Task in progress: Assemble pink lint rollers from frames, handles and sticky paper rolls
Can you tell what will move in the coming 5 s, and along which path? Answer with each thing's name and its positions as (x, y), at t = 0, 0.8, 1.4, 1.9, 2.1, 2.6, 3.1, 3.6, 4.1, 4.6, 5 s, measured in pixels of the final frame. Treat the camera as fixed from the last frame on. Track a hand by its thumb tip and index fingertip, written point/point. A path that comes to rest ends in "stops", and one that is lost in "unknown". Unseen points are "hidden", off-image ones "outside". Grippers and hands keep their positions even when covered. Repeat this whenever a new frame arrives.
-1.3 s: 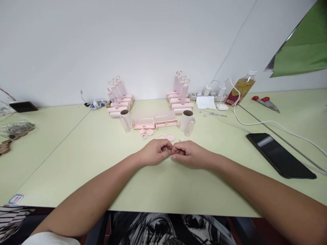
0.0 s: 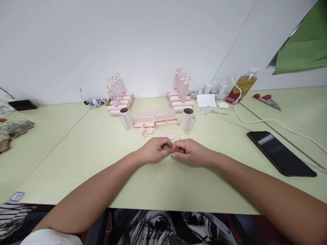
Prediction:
white sticky paper roll: (186, 118) (186, 118) (186, 118) (186, 118) (186, 118) (193, 120) (218, 99) (178, 146) (176, 146) (175, 146) (175, 150)
pink round end cap: (162, 135) hidden hidden hidden hidden hidden hidden hidden (168, 138) (163, 135) (164, 135)
left hand: (171, 151)/(173, 151) (170, 148)/(172, 149) (166, 147)/(169, 143) (168, 150)/(172, 145) (168, 151)/(172, 145) (168, 151)/(172, 146) (168, 152)/(173, 147) (169, 152)/(167, 151) (168, 143)/(166, 145) (165, 136)/(169, 130) (166, 137)/(171, 131)
right hand: (175, 156)/(176, 157) (175, 153)/(177, 156) (175, 149)/(168, 145) (184, 135)/(180, 133) (191, 124)/(191, 109) (199, 116)/(199, 111) (231, 101)/(234, 101) (187, 144)/(186, 145) (183, 144)/(182, 144) (179, 144)/(178, 137) (257, 134)/(257, 126)

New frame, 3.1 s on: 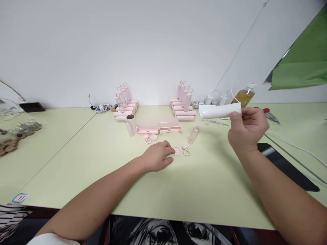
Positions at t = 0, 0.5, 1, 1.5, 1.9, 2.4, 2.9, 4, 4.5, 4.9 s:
white sticky paper roll: (220, 111) (182, 153) (180, 153) (179, 154) (179, 158) (179, 158) (179, 158) (179, 158) (177, 152) (180, 157)
pink round end cap: hidden hidden (172, 146) (167, 142) (168, 142) (163, 138) (163, 139) (163, 139) (173, 146) (172, 148)
left hand: (171, 159)/(175, 154) (172, 160)/(170, 159) (172, 150)/(169, 153) (169, 143)/(173, 137) (171, 144)/(174, 138) (166, 140)/(168, 135) (166, 140)/(168, 137) (167, 139)/(166, 136) (175, 151)/(170, 149) (176, 155)/(175, 151)
right hand: (232, 113)/(235, 113) (191, 152)/(190, 153) (186, 152)/(186, 152) (183, 152)/(183, 145) (258, 145)/(257, 137) (297, 163)/(288, 155) (286, 164)/(289, 155) (233, 145)/(231, 136) (172, 162)/(172, 153) (171, 166)/(171, 154)

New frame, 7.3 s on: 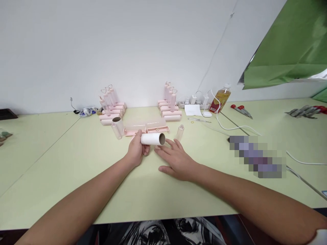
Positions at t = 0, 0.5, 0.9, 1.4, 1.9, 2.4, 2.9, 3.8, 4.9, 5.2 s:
white sticky paper roll: (153, 139) (156, 141) (158, 143) (159, 145) (158, 144) (158, 142) (158, 143) (157, 143) (162, 146) (162, 146)
pink round end cap: hidden hidden (172, 160) (174, 161) (175, 158) (177, 154) (177, 154) (174, 150) (173, 146) (174, 145)
left hand: (141, 129)/(147, 137) (146, 130)/(148, 138) (148, 132)/(149, 139) (151, 133)/(150, 140) (150, 132)/(151, 140) (148, 132)/(150, 138) (148, 132)/(149, 138) (148, 132)/(150, 138) (153, 135)/(153, 142) (153, 136)/(153, 143)
right hand: (161, 166)/(156, 150) (168, 161)/(163, 160) (173, 162)/(169, 162) (175, 164)/(171, 162) (175, 159)/(172, 160) (177, 157)/(175, 157) (177, 156)/(176, 157) (174, 153)/(182, 154) (172, 152)/(177, 153) (172, 151)/(178, 153)

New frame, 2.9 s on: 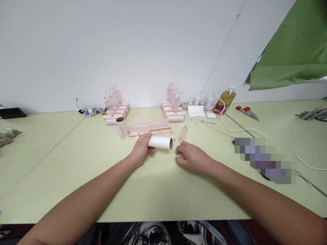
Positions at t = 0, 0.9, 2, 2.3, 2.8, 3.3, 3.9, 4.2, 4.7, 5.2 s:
pink round end cap: (180, 155) (177, 150) (177, 147) (177, 146) (174, 141) (172, 137) (186, 142) (178, 146) (172, 158) (172, 158)
right hand: (180, 157)/(179, 158) (177, 154)/(185, 155) (175, 153)/(180, 154) (175, 152)/(181, 154) (175, 152)/(178, 151) (179, 153)/(181, 135) (184, 144)/(178, 140) (178, 147)/(171, 136) (174, 149)/(171, 134) (169, 195)/(157, 175)

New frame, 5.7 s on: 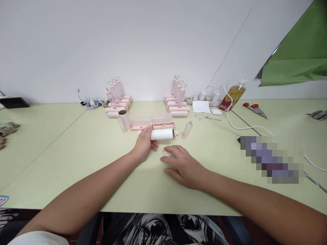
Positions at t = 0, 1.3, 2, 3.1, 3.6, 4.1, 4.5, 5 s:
white sticky paper roll: (162, 134) (165, 140) (170, 141) stops
pink round end cap: (167, 152) (180, 139) (183, 138) (179, 134) (178, 137) stops
left hand: (152, 125)/(155, 131) (155, 128)/(158, 134) (170, 148)/(169, 144) (172, 149)/(168, 144) stops
right hand: (166, 171)/(161, 162) (181, 143)/(182, 145) (184, 140)/(184, 142) (185, 144)/(190, 126) (181, 147)/(177, 137) (183, 144)/(179, 140) stops

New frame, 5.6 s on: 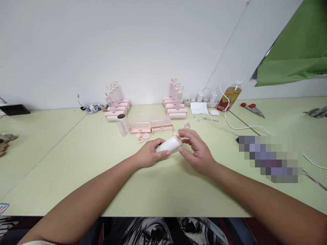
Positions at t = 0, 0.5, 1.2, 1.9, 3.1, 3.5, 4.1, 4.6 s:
right hand: (180, 148)/(177, 134) (178, 149)/(173, 138) (178, 150)/(175, 139) (178, 149)/(176, 140) (177, 150)/(174, 141) stops

